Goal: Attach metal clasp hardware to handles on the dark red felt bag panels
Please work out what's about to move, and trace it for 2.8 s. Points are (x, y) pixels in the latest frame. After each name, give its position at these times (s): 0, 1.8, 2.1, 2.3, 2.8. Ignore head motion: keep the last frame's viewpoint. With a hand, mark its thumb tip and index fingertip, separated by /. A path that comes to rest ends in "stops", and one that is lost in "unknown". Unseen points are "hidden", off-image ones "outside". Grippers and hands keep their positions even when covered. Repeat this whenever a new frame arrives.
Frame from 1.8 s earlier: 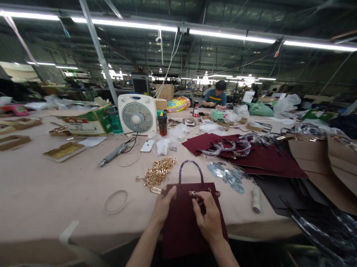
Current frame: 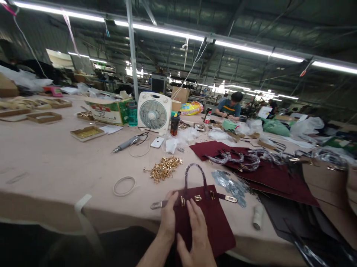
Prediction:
dark red bag panel with handle and beige backing: (204, 221) (201, 216) (200, 216) stops
left hand: (179, 192)/(181, 191) (182, 189)/(180, 188) (183, 190)/(179, 183) (182, 191)/(178, 179) (176, 190)/(176, 177)
right hand: (186, 233)/(190, 205) (227, 217)/(222, 200) (221, 201)/(224, 191) (223, 199)/(227, 190) (217, 203)/(217, 195)

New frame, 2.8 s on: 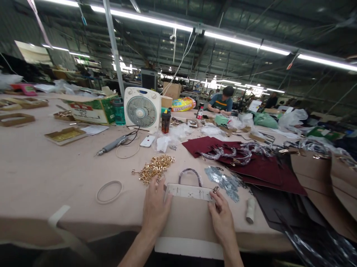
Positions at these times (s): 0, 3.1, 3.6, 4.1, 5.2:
dark red bag panel with handle and beige backing: (189, 220) (197, 213) stops
left hand: (166, 193)/(165, 179) (193, 198)/(194, 187) stops

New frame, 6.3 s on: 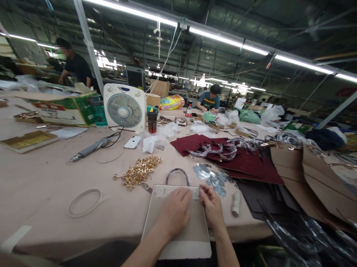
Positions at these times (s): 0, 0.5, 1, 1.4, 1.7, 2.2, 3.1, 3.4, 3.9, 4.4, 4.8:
small silver backing plate: (199, 188) (198, 191) (196, 193) (196, 192) (196, 192) (194, 195) (193, 196) (193, 196) (194, 195) stops
left hand: (187, 206)/(194, 195) (196, 199)/(195, 195) (197, 198)/(195, 196) (197, 197)/(195, 197) (196, 197)/(195, 197) (200, 202)/(196, 194) (197, 202)/(196, 193) (195, 201)/(196, 193) (181, 198)/(182, 192) (180, 196)/(181, 191) (180, 199)/(180, 187)
right hand: (201, 190)/(200, 187) (201, 189)/(200, 188) (199, 190)/(199, 189) (199, 190)/(199, 190) (199, 190)/(199, 191) (199, 193)/(197, 194) (194, 193)/(193, 192) (195, 194)/(194, 191) (198, 193)/(195, 193) unknown

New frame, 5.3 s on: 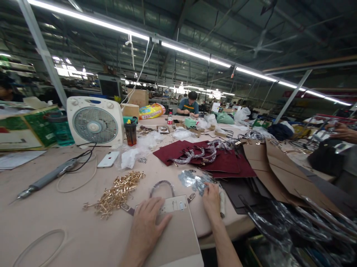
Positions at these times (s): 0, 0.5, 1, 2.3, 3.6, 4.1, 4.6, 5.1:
small silver backing plate: hidden hidden hidden (196, 190) (165, 206) (165, 205) (165, 209) (165, 209)
left hand: (167, 214)/(164, 200) (166, 215)/(164, 201) (167, 217)/(164, 202) (166, 217)/(162, 202) (168, 213)/(165, 204) (161, 210)/(164, 202) (158, 210)/(164, 201) (157, 208)/(163, 199)
right hand: (207, 188)/(204, 184) (194, 182)/(194, 179) (195, 182)/(195, 182) (195, 190)/(195, 189) (166, 207)/(162, 209) (166, 206)/(163, 209) (167, 207)/(162, 206) (212, 188)/(208, 184)

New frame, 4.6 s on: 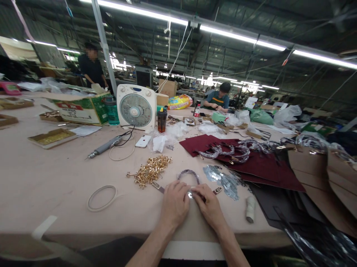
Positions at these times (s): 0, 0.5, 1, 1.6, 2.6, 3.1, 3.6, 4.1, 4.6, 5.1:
left hand: (186, 194)/(192, 187) (185, 192)/(190, 186) (185, 192)/(190, 185) (185, 192)/(189, 185) (175, 190)/(179, 179) (175, 203)/(179, 187) (175, 201)/(174, 193) (173, 202)/(173, 196) (173, 202)/(173, 197) (172, 200)/(171, 199)
right hand: (195, 193)/(191, 191) (244, 189)/(238, 183) (230, 179)/(226, 174) (229, 181)/(225, 177) (231, 179)/(228, 178) (232, 180)/(230, 177) (230, 180)/(230, 178) stops

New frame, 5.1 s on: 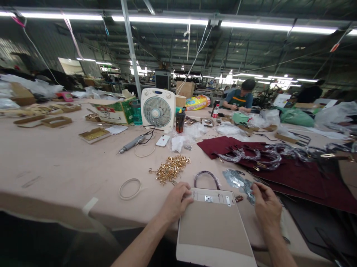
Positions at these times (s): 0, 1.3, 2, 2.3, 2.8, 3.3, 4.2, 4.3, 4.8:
small silver backing plate: (254, 185) (190, 192) stops
off-white cylindrical pressing tool: (284, 227) (284, 227) (284, 227) (284, 227) (277, 213) (250, 212) (249, 198) (246, 193) (236, 189)
left hand: (191, 200)/(190, 199) (195, 204)/(194, 195) (193, 204)/(192, 192) (193, 204)/(192, 190) (193, 200)/(194, 189) (202, 208)/(211, 199) (232, 218)/(236, 210) stops
right hand: (253, 186)/(254, 183) (192, 192)/(191, 194) (198, 193)/(197, 186) (259, 199)/(260, 192) (276, 208)/(276, 204) (260, 198)/(250, 194) (264, 182)/(256, 185) (257, 176)/(250, 179) (242, 171)/(238, 177)

